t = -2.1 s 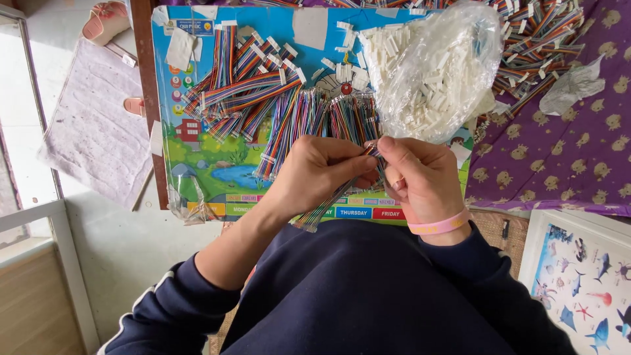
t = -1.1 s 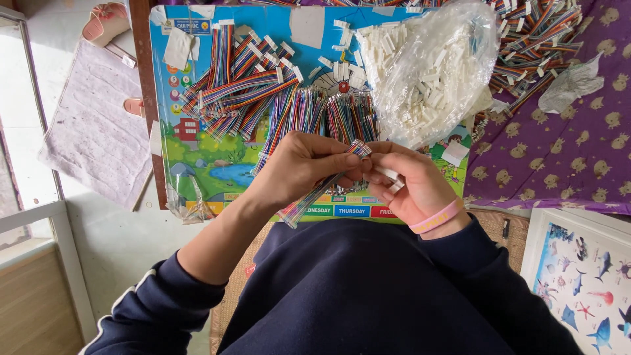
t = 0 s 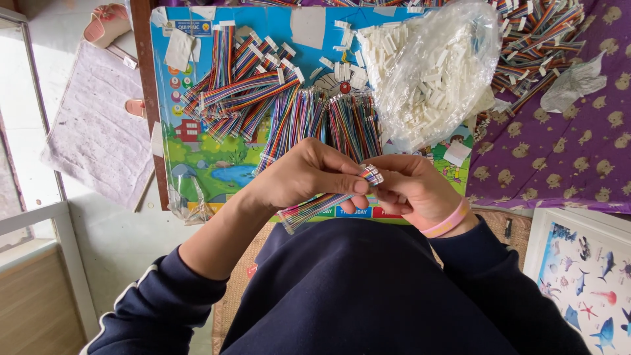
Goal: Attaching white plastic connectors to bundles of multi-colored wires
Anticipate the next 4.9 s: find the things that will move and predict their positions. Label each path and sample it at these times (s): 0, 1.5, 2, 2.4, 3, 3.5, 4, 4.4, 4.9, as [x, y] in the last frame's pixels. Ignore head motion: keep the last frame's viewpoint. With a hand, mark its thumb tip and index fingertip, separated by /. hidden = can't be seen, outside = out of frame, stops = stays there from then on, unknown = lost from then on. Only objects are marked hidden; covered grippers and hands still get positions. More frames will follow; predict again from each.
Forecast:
multi-colored wire bundle: [325, 201] [303, 193] [303, 196] [305, 201] [306, 192] [331, 173] [321, 178] [322, 181] [336, 165]
handful of white plastic connectors: hidden [410, 177] [407, 175] [403, 173] [396, 184] [409, 166] [410, 169] [404, 173] [397, 164]
left hand: [366, 193]/[371, 190] [358, 197]/[360, 195] [356, 194]/[360, 194] [361, 186]/[357, 193] [355, 188]/[352, 205] [355, 150]/[353, 170] [359, 170]/[358, 188] [360, 172]/[355, 189] [356, 165]/[346, 181]
right hand: [374, 177]/[359, 169] [385, 188]/[371, 171] [378, 184]/[368, 171] [372, 178]/[370, 171] [363, 182]/[363, 182] [376, 172]/[373, 164] [375, 177]/[373, 167] [371, 179]/[369, 172] [366, 166]/[364, 163]

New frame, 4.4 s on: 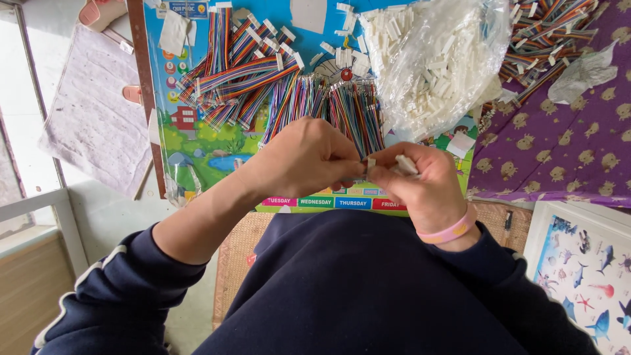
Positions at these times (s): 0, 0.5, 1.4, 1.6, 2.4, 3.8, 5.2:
multi-colored wire bundle: [320, 173] [335, 156] [263, 44] stops
multi-colored wire bundle: hidden hidden [315, 129] [330, 120] [370, 97] [356, 126] [347, 191]
left hand: [360, 163]/[355, 181] [356, 156]/[346, 172] [318, 153]/[309, 167] [328, 147]/[347, 161] [386, 155]/[368, 179] [351, 49]/[364, 65] [386, 155]/[383, 174]
right hand: [372, 170]/[370, 163] [367, 157]/[365, 154] [320, 169]/[310, 173] [354, 168]/[341, 172] [381, 171]/[391, 189] [370, 191]/[380, 212] [394, 129]/[383, 141]

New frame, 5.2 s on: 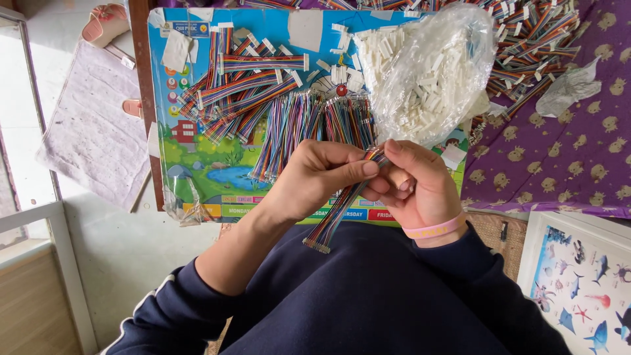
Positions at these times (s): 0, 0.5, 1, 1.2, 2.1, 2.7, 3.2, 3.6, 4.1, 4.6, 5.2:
multi-colored wire bundle: [342, 202] [325, 199] [331, 196] [325, 200] [317, 212] [323, 203] [318, 208] [317, 212] [321, 213] [302, 202] [298, 203]
handful of white plastic connectors: [405, 184] [397, 179] [399, 186] [394, 188] [394, 188] [390, 188] [392, 193] [388, 174] hidden hidden [400, 182]
left hand: [379, 167]/[376, 185] [375, 166]/[371, 175] [374, 165]/[377, 175] [371, 173]/[371, 183] [361, 188]/[359, 193] [363, 177]/[363, 192] [363, 193]/[364, 200] [362, 207]/[367, 208] [365, 214]/[370, 216] [349, 202]/[351, 206] [354, 201]/[353, 202]
right hand: [387, 143]/[377, 154] [382, 146]/[378, 156] [382, 145]/[376, 160] [377, 149]/[370, 158] [383, 172]/[368, 158] [382, 154]/[366, 167] [375, 189]/[363, 169] [372, 184]/[360, 161] [368, 188]/[359, 180] [378, 192]/[365, 179] [375, 188]/[365, 178]

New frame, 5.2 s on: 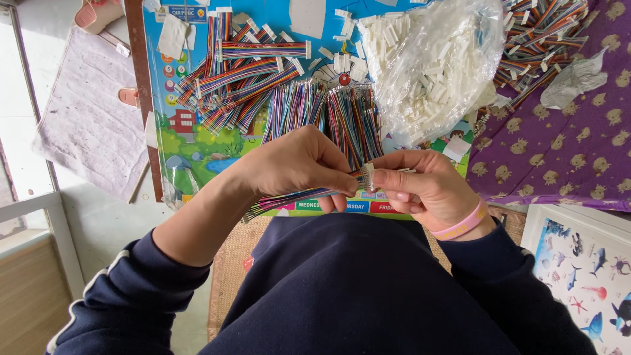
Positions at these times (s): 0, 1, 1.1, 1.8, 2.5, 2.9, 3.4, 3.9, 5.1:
multi-colored wire bundle: [301, 195] [306, 196] [305, 193] [333, 161] [332, 154] [289, 92] [284, 82] stops
multi-colored wire bundle: hidden hidden hidden hidden hidden hidden hidden [347, 120] [326, 199]
handful of white plastic connectors: [404, 174] [400, 173] [403, 169] [407, 161] [403, 159] hidden hidden hidden [402, 181]
left hand: [359, 193]/[357, 195] [363, 187]/[356, 199] [362, 182]/[361, 194] [359, 165]/[346, 187] [357, 154]/[344, 172] [322, 74]/[319, 91] [323, 154]/[309, 171] [365, 172]/[349, 202] [379, 154]/[381, 171]
right hand: [378, 180]/[368, 170] [366, 180]/[366, 171] [371, 177]/[370, 170] [374, 161]/[374, 154] [373, 154]/[373, 149] [386, 135]/[390, 151] [335, 166]/[347, 183] [360, 183]/[361, 193] [386, 131]/[375, 153]

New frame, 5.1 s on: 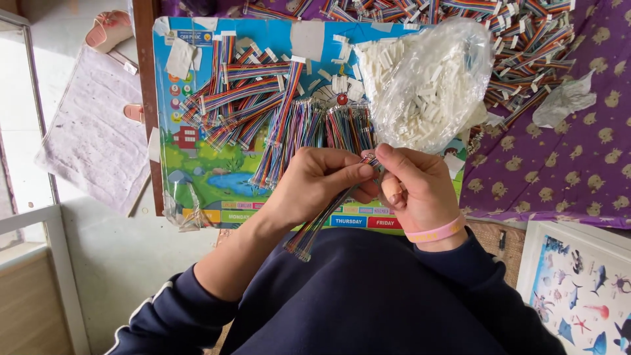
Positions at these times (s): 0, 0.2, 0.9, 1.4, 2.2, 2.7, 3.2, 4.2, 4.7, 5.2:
multi-colored wire bundle: [325, 212] [322, 207] [310, 205] [304, 208] [302, 212] [299, 203] [298, 201] [306, 205] [326, 182] [305, 157]
handful of white plastic connectors: [398, 195] [395, 197] [390, 180] [393, 193] hidden hidden hidden hidden hidden hidden
left hand: [376, 169]/[377, 185] [373, 170]/[373, 182] [358, 167]/[360, 178] [356, 185]/[357, 193] [359, 212]/[359, 213] [356, 206]/[357, 209] [355, 201]/[355, 206] [345, 196]/[346, 211] [355, 185]/[350, 203] [338, 161]/[340, 171]
right hand: [382, 148]/[372, 168] [383, 151]/[370, 167] [393, 143]/[363, 142] [376, 171]/[358, 155] [382, 192]/[367, 179] [379, 194]/[365, 182] [377, 191]/[364, 181] [362, 193]/[359, 186] [364, 181]/[362, 172] [362, 171]/[358, 170]

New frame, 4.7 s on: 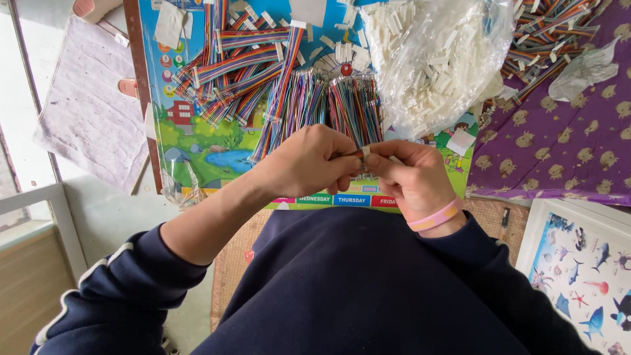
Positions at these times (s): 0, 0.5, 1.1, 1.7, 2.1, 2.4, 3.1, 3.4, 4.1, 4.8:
multi-colored wire bundle: [325, 161] [303, 133] [245, 44] stops
multi-colored wire bundle: hidden hidden [349, 130] [354, 115] [362, 91] [339, 106] [334, 135] [337, 187] [332, 190] [317, 194]
handful of white plastic connectors: hidden hidden hidden hidden hidden hidden hidden hidden [405, 179] [398, 166]
left hand: [358, 163]/[352, 183] [340, 137]/[342, 148] [344, 146]/[336, 159] [368, 172]/[388, 159] [370, 158]/[368, 156] [362, 129]/[366, 144] [324, 64]/[336, 79] [384, 157]/[372, 173] [376, 152]/[377, 167] [359, 166]/[365, 173]
right hand: [367, 159]/[365, 150] [365, 148]/[361, 147] [359, 167]/[356, 174] [376, 164]/[376, 174] [368, 164]/[380, 181] [359, 179]/[360, 189] [355, 195]/[357, 210] [384, 127]/[378, 137] [387, 135]/[382, 153] [394, 149]/[377, 132]

